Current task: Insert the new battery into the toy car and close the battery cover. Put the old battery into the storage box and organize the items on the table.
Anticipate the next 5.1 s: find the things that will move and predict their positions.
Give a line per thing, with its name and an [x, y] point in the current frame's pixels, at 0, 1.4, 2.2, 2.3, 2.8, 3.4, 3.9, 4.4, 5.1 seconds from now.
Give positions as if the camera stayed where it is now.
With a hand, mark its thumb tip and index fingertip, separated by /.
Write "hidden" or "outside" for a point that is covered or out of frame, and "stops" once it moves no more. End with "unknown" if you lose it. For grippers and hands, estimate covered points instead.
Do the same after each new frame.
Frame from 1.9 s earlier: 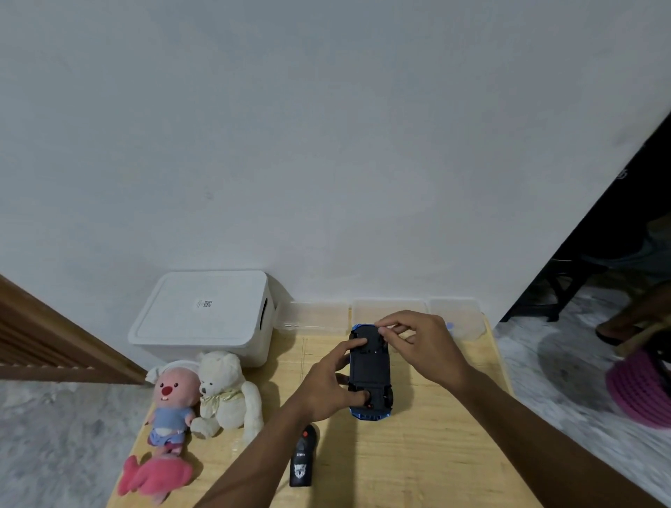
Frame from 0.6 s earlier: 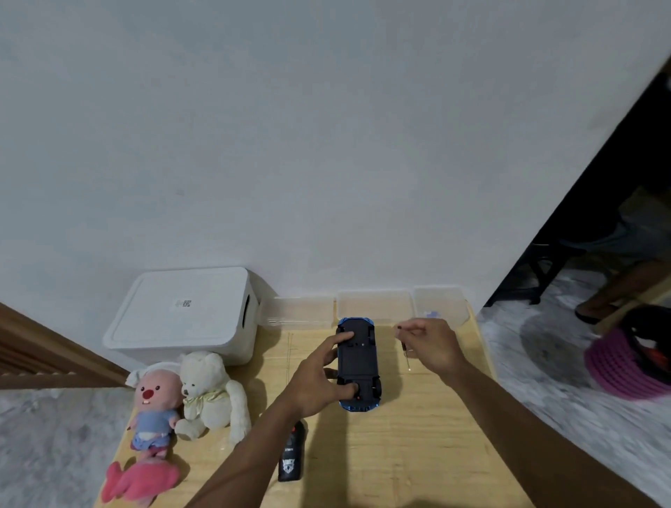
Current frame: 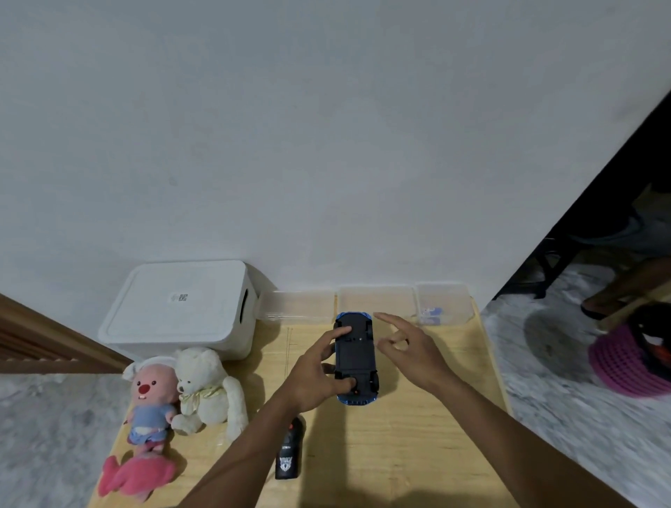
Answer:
blue toy car: [355, 358] [359, 341] [364, 343] [364, 344] [359, 355] [369, 389] [361, 392] stops
left hand: [353, 384]/[351, 331] [371, 390]/[350, 303] [367, 375]/[358, 317] [362, 362]/[355, 316] [358, 364]/[350, 325] [365, 405]/[359, 368] [299, 345]/[291, 327] [296, 337]/[274, 308] [287, 336]/[274, 304]
right hand: [377, 339]/[374, 316] [358, 336]/[364, 295] [368, 337]/[365, 311] [368, 337]/[364, 313] [369, 352]/[364, 325] [377, 389]/[370, 365] [349, 350]/[347, 334] [314, 334]/[323, 316] [309, 324]/[312, 307]

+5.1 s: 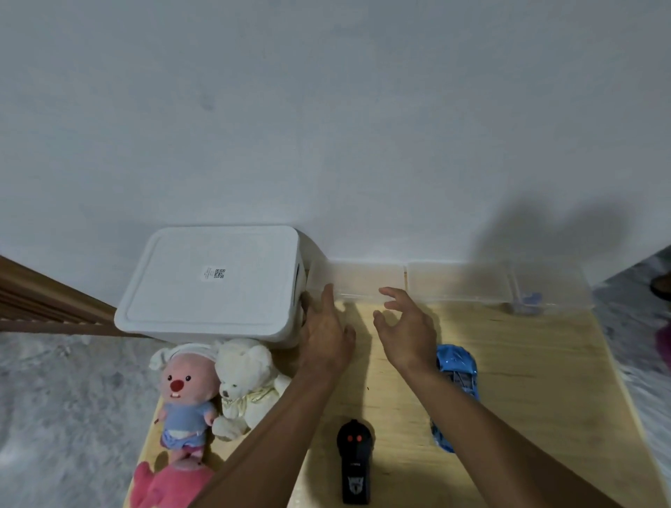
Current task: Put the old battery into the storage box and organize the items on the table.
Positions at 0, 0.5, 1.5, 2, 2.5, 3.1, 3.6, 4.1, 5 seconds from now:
small screwdriver: hidden hidden hidden [401, 294] [381, 278] [358, 281] [365, 284] stops
left hand: [347, 324]/[330, 282] [346, 310]/[330, 278] [344, 284]/[339, 254] [350, 284]/[343, 248] [359, 283]/[342, 250] [351, 270]/[334, 243] unknown
right hand: [377, 311]/[381, 289] [383, 301]/[385, 291] [391, 276]/[403, 265] [397, 293]/[397, 289] [374, 280]/[378, 274] [369, 277]/[368, 277] [385, 282]/[391, 251] [389, 300]/[387, 282] [383, 296]/[380, 275]

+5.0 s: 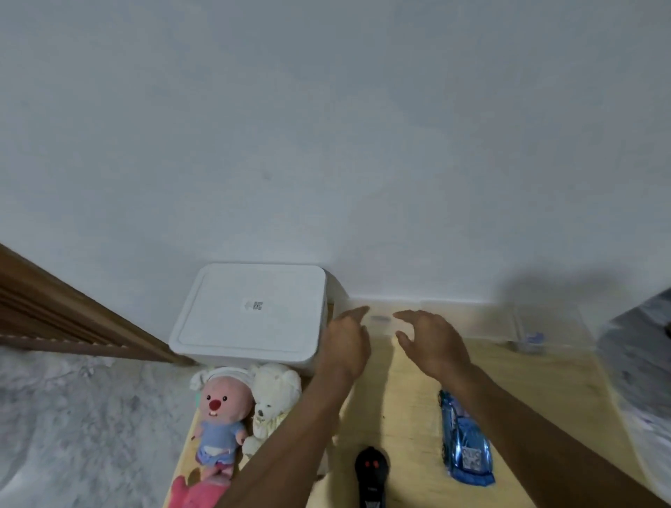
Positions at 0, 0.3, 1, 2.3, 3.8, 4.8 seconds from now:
white storage box lid: [252, 309] [252, 309] [255, 309] outside [583, 480] [583, 480]
pink plush doll in blue outfit: [222, 417] [222, 417] [222, 417] [222, 417] [223, 412] [188, 364]
white teddy bear: [273, 406] [273, 406] [273, 406] [273, 406] [274, 409] [243, 364]
left hand: [358, 324]/[366, 304] [266, 267]/[261, 255] [209, 313]/[186, 312] [551, 507]/[521, 507] [216, 433]/[191, 395] [187, 403]/[137, 355]
right hand: [399, 330]/[395, 311] [334, 289]/[341, 270] [307, 311]/[316, 314] outside [253, 442]/[297, 383] [229, 377]/[266, 347]

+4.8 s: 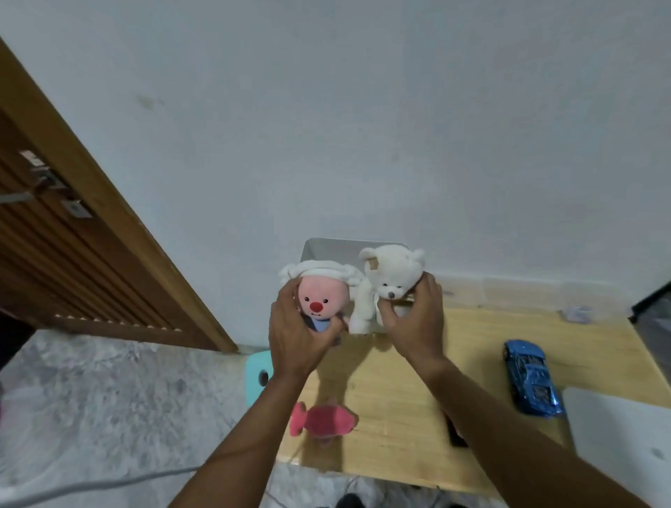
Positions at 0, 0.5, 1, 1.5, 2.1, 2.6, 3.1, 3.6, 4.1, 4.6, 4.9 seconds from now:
white storage box lid: [626, 445] [626, 445] [626, 445] [626, 445] [626, 445] [626, 445] [626, 445] [626, 445] [626, 445] [626, 445] [663, 456]
pink plush doll in blue outfit: [321, 303] [332, 256] [335, 282] stops
white teddy bear: [387, 290] [377, 259] [364, 283] stops
pink fish plush: [324, 420] [324, 420] [324, 420] [324, 420] [331, 420] [356, 329] [342, 261] [337, 287] [333, 291] stops
black remote control: [455, 432] [455, 432] [455, 432] [455, 432] [450, 399] [436, 324] [374, 271] [372, 288] [384, 288] stops
left hand: [338, 321]/[303, 283] [344, 260]/[318, 237] [331, 263]/[322, 265] [338, 265]/[330, 259] [328, 451]/[330, 402] [361, 351]/[354, 320] [344, 277]/[336, 249] [328, 293]/[331, 278] [329, 278]/[335, 263] [533, 326]/[530, 314] [640, 443]/[598, 397]
right hand: [381, 297]/[401, 281] [374, 253]/[396, 239] [378, 278]/[381, 272] [387, 261]/[386, 248] [443, 419]/[451, 390] [426, 335]/[437, 305] [383, 281]/[365, 262] [380, 289]/[372, 280] [374, 271]/[372, 258] [599, 339]/[596, 332] outside

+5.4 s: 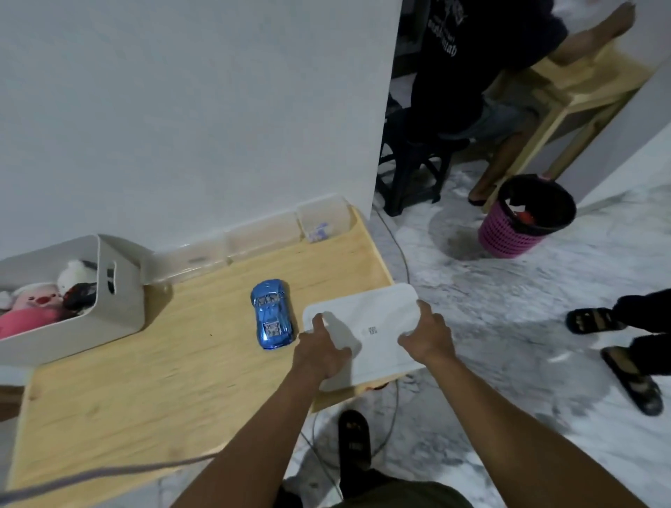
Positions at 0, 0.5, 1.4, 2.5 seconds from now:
white storage box lid: [367, 333] [272, 256] [2, 293] [15, 291]
left hand: [349, 347]/[319, 314] [235, 263]/[197, 260] outside outside
right hand: [400, 336]/[419, 303] [305, 252]/[335, 219] [43, 286]/[84, 247] [71, 281]/[95, 255]

